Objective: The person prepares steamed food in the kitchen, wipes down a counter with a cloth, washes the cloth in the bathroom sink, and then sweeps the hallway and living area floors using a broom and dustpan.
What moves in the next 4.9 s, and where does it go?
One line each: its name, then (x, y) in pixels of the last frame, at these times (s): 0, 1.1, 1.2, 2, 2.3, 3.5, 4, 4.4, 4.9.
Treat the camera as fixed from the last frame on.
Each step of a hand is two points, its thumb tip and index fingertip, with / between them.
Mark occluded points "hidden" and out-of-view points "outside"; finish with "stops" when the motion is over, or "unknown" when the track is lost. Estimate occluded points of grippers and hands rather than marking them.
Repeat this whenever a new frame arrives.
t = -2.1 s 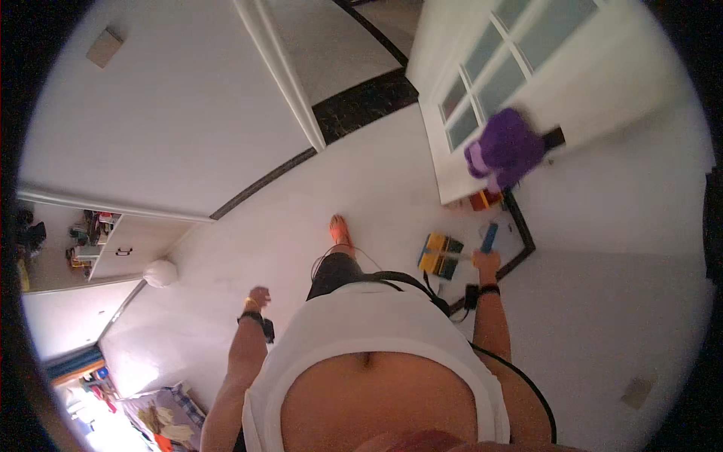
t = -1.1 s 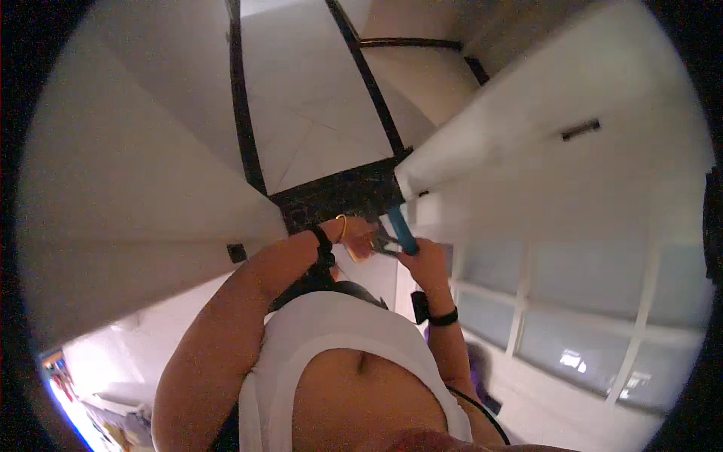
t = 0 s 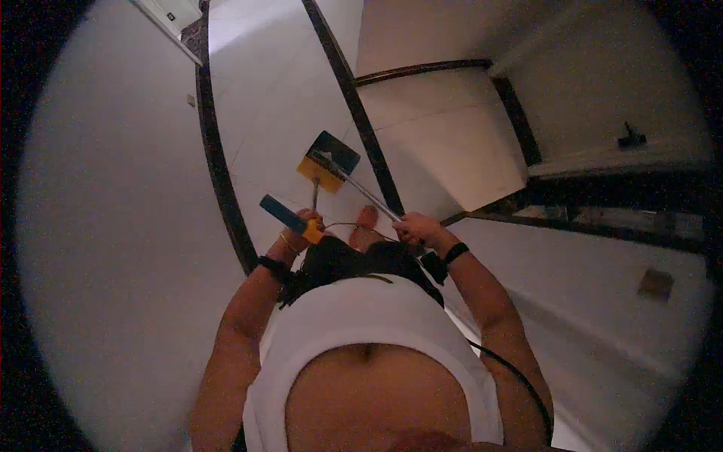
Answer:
yellow and teal long-handled dustpan: (322, 172) (345, 178) (339, 181) (341, 178) (374, 158) (460, 142) (454, 127) (454, 133) (433, 96)
broom with metal handle: (364, 192) (427, 158) (416, 163) (387, 184) (417, 189) (495, 172) (488, 175) (456, 181) (478, 108)
left hand: (320, 228)/(319, 223) (319, 201)/(320, 200) (317, 206)/(317, 204) (307, 197)/(307, 196) (334, 175)/(333, 173) (437, 139)/(437, 139) (418, 124)/(418, 126) (424, 130)/(424, 130) (398, 110)/(399, 112)
right hand: (395, 234)/(399, 233) (412, 185)/(416, 188) (405, 191)/(410, 192) (393, 220)/(395, 223) (430, 231)/(424, 231) (479, 183)/(480, 185) (489, 216)/(485, 213) (445, 212)/(446, 212) (517, 153)/(509, 148)

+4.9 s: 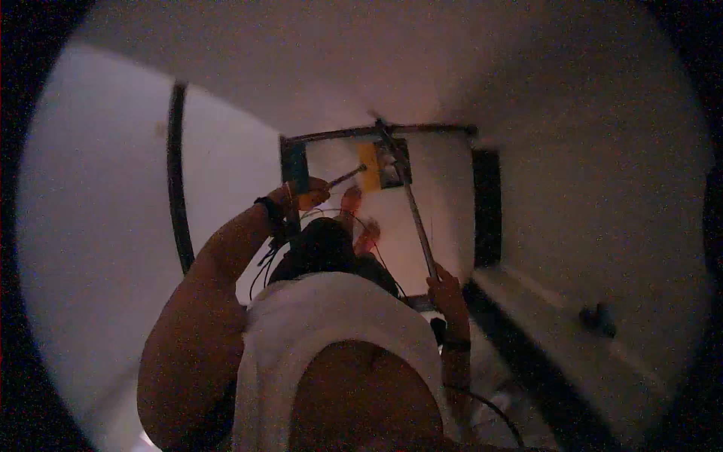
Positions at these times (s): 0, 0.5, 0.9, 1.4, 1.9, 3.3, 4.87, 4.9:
yellow and teal long-handled dustpan: (372, 166) (322, 130) (257, 117) (239, 51) outside outside outside outside
broom with metal handle: (409, 200) (355, 103) (265, 55) outside outside outside outside outside
left hand: (319, 182)/(323, 182) (303, 172)/(307, 170) (250, 158)/(255, 159) (215, 87)/(217, 90) (215, 14)/(215, 13) outside outside outside
right hand: (429, 274)/(431, 260) (435, 123)/(427, 117) (318, 47)/(318, 50) outside outside outside outside outside

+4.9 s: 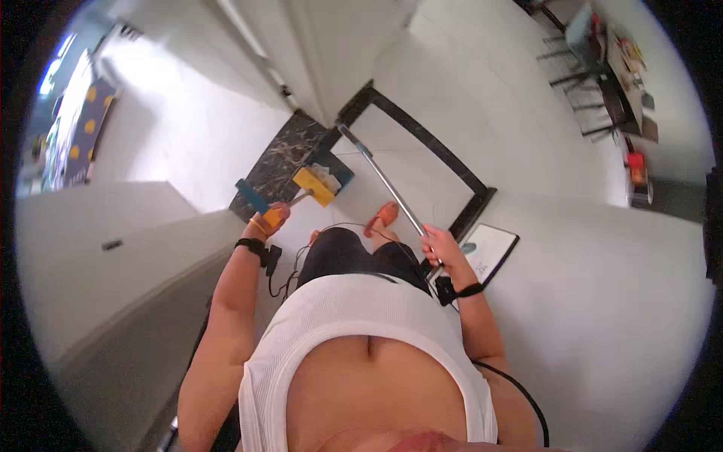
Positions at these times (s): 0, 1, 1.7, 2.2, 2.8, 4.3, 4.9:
yellow and teal long-handled dustpan: (315, 184) (379, 127) (437, 84) (444, 70) (441, 47) outside outside
broom with metal handle: (389, 186) (420, 140) (508, 86) (498, 49) (498, 54) outside outside
left hand: (272, 204)/(273, 207) (348, 128)/(348, 131) (400, 92)/(401, 93) (415, 80)/(416, 81) (423, 46)/(427, 49) outside outside
right hand: (421, 240)/(416, 230) (441, 164)/(443, 166) (534, 123)/(527, 119) (516, 71)/(510, 70) (522, 66)/(524, 67) outside outside

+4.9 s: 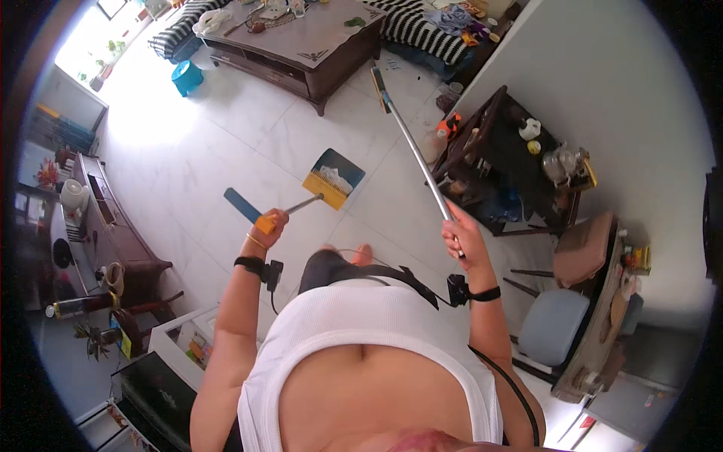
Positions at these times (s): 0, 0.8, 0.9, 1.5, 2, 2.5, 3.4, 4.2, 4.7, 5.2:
yellow and teal long-handled dustpan: (328, 189) (359, 76) (363, 77) (371, 57) (366, 61) (370, 59) (361, 63) (363, 64) (370, 66) (375, 87)
broom with metal handle: (417, 154) (423, 57) (424, 55) (407, 55) (408, 63) (409, 64) (395, 69) (406, 78) (424, 76) (412, 77)
left hand: (274, 210)/(277, 212) (331, 81)/(331, 82) (334, 83)/(334, 83) (351, 63)/(351, 64) (342, 68)/(340, 68) (348, 62)/(346, 63) (339, 65)/(338, 66) (342, 69)/(338, 69) (349, 69)/(345, 69) (352, 91)/(350, 93)
right hand: (447, 222)/(444, 203) (433, 81)/(431, 79) (432, 74)/(431, 73) (413, 75)/(414, 73) (436, 76)/(433, 76) (411, 78)/(411, 80) (416, 80)/(413, 81) (409, 93)/(410, 92) (425, 90)/(426, 88) (428, 92)/(430, 93)

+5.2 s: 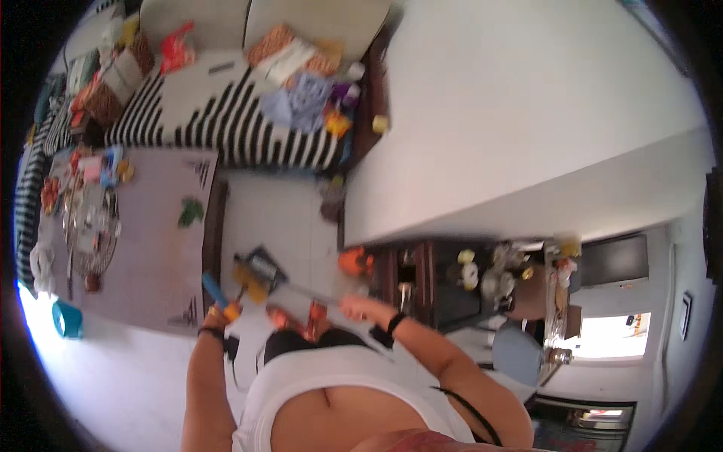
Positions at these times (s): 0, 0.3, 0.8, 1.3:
yellow and teal long-handled dustpan: (252, 280) (245, 293) (270, 315) (278, 401)
broom with metal handle: (305, 293) (292, 289) (307, 299) (288, 386)
left hand: (237, 308)/(235, 310) (219, 305)/(223, 310) (254, 373)/(260, 370) (290, 429)/(294, 427)
right hand: (340, 309)/(344, 313) (334, 305)/(339, 306) (356, 305)/(356, 307) (345, 354)/(333, 352)

